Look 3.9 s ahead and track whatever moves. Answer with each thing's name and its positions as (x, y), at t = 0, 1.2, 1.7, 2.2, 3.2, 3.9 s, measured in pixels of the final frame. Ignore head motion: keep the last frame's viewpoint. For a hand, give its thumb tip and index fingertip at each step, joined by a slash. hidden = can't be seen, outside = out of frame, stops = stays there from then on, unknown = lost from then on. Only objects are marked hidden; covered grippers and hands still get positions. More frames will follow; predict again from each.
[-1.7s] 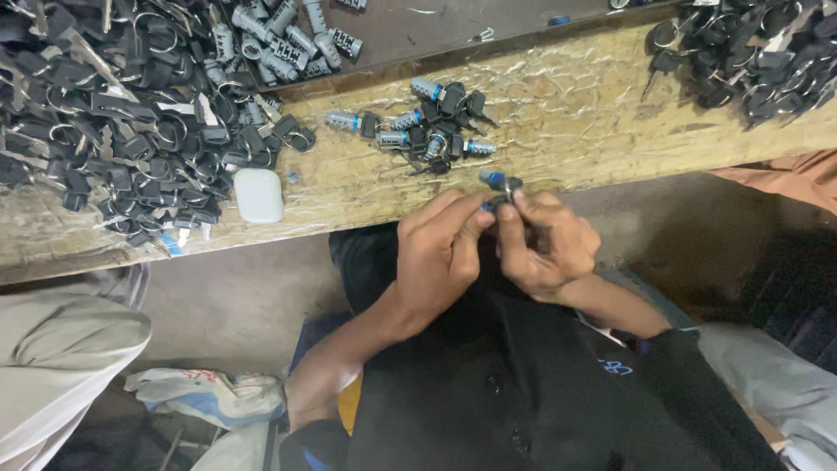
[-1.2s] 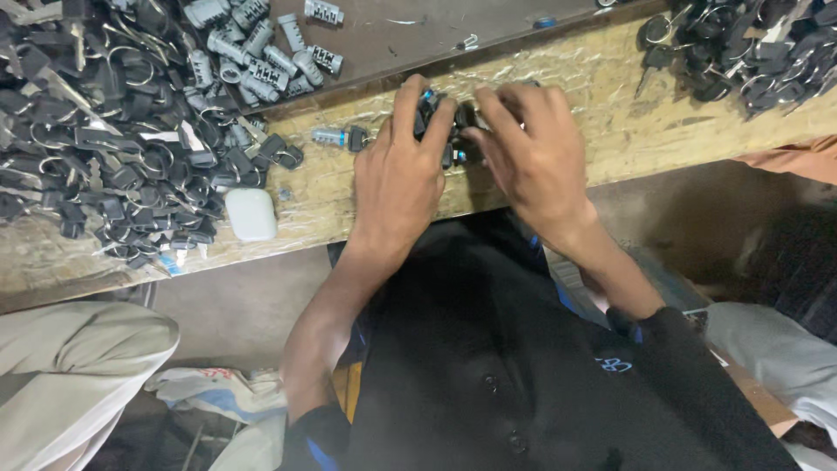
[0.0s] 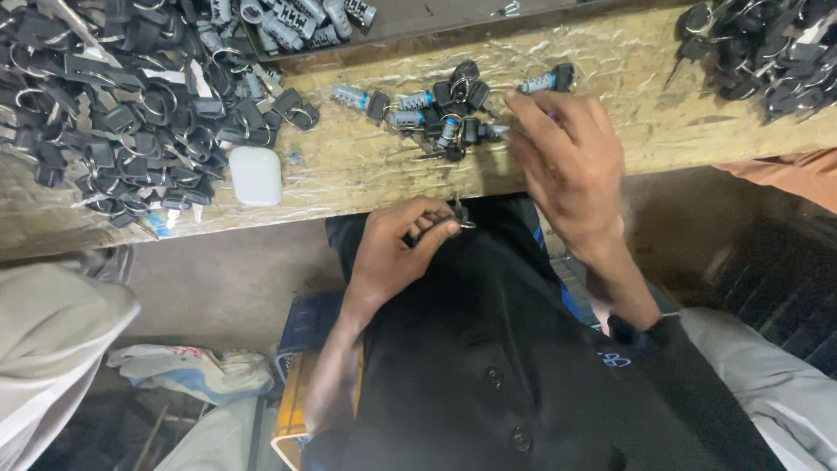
grey lock cylinder with blue cap and keys: (358, 99) (358, 99) (358, 99) (358, 99) (358, 99) (374, 92)
grey lock cylinder with blue cap and keys: (411, 119) (411, 119) (411, 119) (411, 119) (411, 119) (391, 132)
grey lock cylinder with blue cap and keys: (451, 128) (451, 128) (542, 102) (544, 114) (544, 114) hidden
grey lock cylinder with blue cap and keys: (422, 99) (533, 87) (544, 83) (544, 83) (544, 83) hidden
grey lock cylinder with blue cap and keys: (442, 221) (326, 182) (319, 194) (342, 200) (459, 128) hidden
left hand: (455, 227)/(448, 214) (315, 177)/(316, 167) (299, 181)/(301, 171) (319, 182)/(326, 172) (427, 172)/(412, 126) (353, 147)/(351, 128)
right hand: (508, 131)/(508, 94) (536, 106)/(536, 80) (556, 101)/(568, 80) (645, 111)/(649, 87) (537, 123)/(591, 68) (394, 155)/(388, 87)

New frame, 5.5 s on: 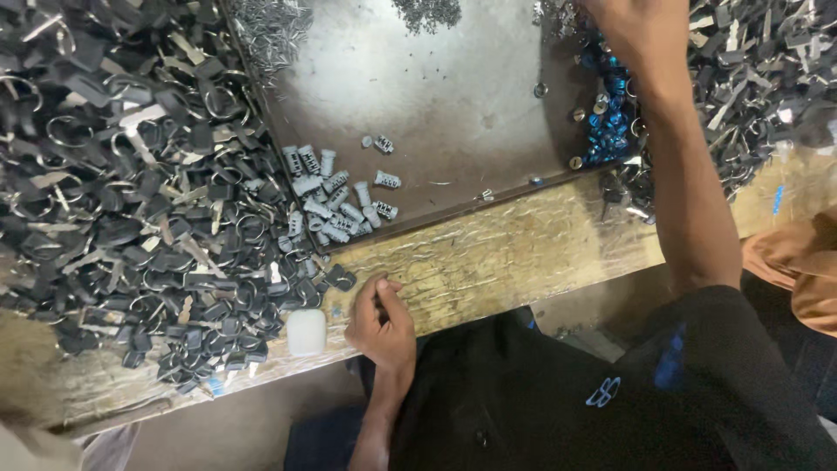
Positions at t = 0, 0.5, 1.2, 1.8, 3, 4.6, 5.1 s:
left hand: (383, 281)/(383, 271) (409, 262)/(413, 255) (449, 262)/(453, 259) (441, 260)/(436, 256) (455, 296)/(456, 296) (424, 253)/(420, 248) (420, 250)/(418, 245)

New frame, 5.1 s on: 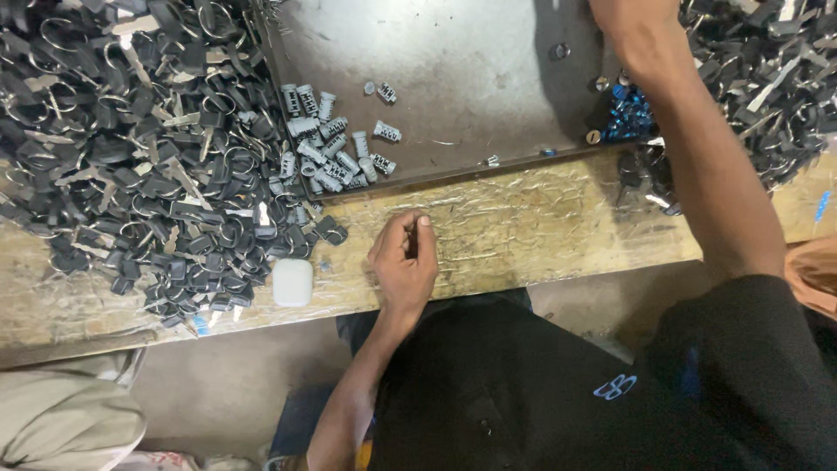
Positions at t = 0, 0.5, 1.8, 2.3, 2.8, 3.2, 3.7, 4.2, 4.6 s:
grey slotted lock cylinder: (387, 132) (387, 132) (387, 132) (447, 125) (484, 266) (481, 267) (477, 264) (438, 234) (435, 229)
left hand: (423, 220)/(422, 215) (425, 221)/(431, 222) (427, 252)/(438, 249) (405, 239)/(419, 248) (464, 254)/(470, 264) (466, 258)/(461, 262) (467, 266)/(459, 261) (435, 234)/(432, 230) (429, 229)/(427, 224)

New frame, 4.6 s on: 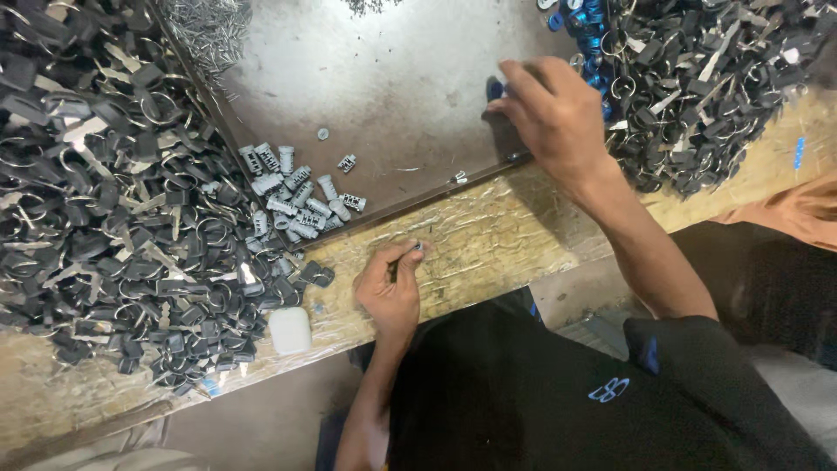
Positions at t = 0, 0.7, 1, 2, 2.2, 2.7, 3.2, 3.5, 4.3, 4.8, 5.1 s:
grey slotted lock cylinder: (418, 247) (466, 285) (452, 278) (413, 259) (415, 257) (415, 258) (453, 284) (449, 290) (443, 238) (424, 239) (421, 240)
blue metal cap: (498, 90) (481, 288) (464, 279) (420, 257) (421, 255) (418, 257) (456, 284) (453, 289) (439, 256) (431, 236) (431, 236)
black-headed keys on a ring: hidden hidden hidden hidden (612, 181) (564, 212) (488, 280) (485, 301) (481, 206) (447, 221) (447, 221)
left hand: (414, 247)/(411, 242) (450, 281)/(442, 277) (455, 291)/(453, 279) (411, 253)/(408, 248) (411, 251)/(408, 246) (414, 253)/(412, 246) (453, 280)/(457, 271) (449, 287)/(450, 278) (457, 247)/(462, 225) (426, 246)/(422, 234) (446, 259)/(450, 241)
right hand: (496, 99)/(501, 74) (475, 293)/(485, 286) (461, 313)/(481, 289) (561, 219)/(572, 201) (589, 183)/(623, 154) (556, 217)/(568, 202) (490, 275)/(492, 269) (487, 288)/(494, 290) (493, 176)/(485, 172) (496, 58)/(503, 62) (456, 255)/(456, 246)

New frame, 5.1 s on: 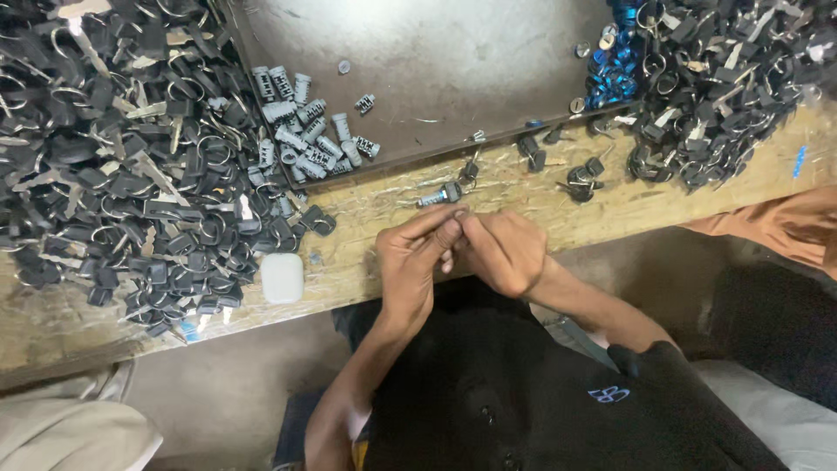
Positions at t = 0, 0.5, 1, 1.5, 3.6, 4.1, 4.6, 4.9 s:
left hand: (452, 227)/(457, 209) (414, 205)/(414, 199) (402, 213)/(404, 214) (405, 211)/(405, 212) (402, 224)/(403, 226) (414, 246)/(425, 245) (428, 265)/(442, 262) (438, 257)/(445, 250)
right hand: (463, 222)/(467, 209) (485, 59)/(476, 44) (462, 5)/(458, 2) (469, 47)/(464, 38) unknown

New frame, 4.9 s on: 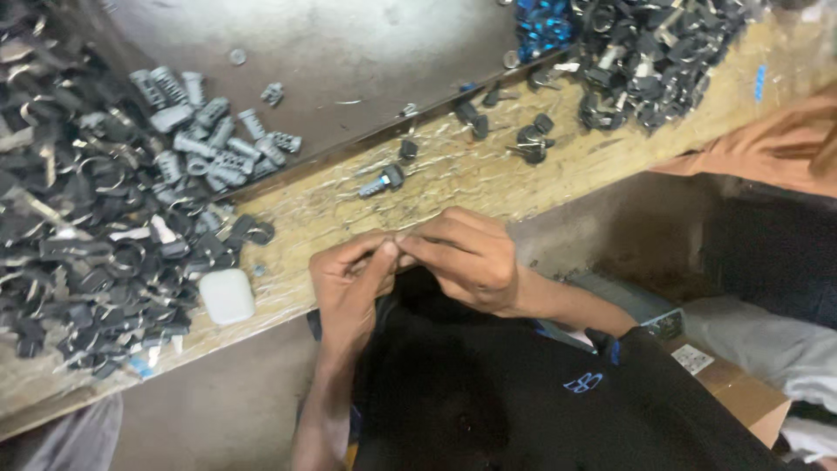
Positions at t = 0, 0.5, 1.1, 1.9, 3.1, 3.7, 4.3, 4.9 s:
grey slotted lock cylinder: (285, 141) (285, 141) (374, 162) (408, 241) (335, 207) (429, 250) (431, 284) (351, 229)
blue metal cap: hidden hidden hidden hidden hidden (436, 244) (436, 285) (357, 227)
left hand: (393, 244)/(400, 236) (365, 217)/(367, 217) (363, 220)/(379, 225) (394, 240)/(389, 244) (338, 209)/(332, 207) (430, 254)/(426, 247) (439, 265)/(446, 255) (355, 230)/(365, 222)
right hand: (423, 249)/(411, 233) (352, 108)/(338, 88) (392, 165)/(377, 134) (419, 248)/(415, 229) (494, 20)/(497, 16) (442, 242)/(440, 233) (433, 288)/(444, 260) (407, 159)/(421, 140)

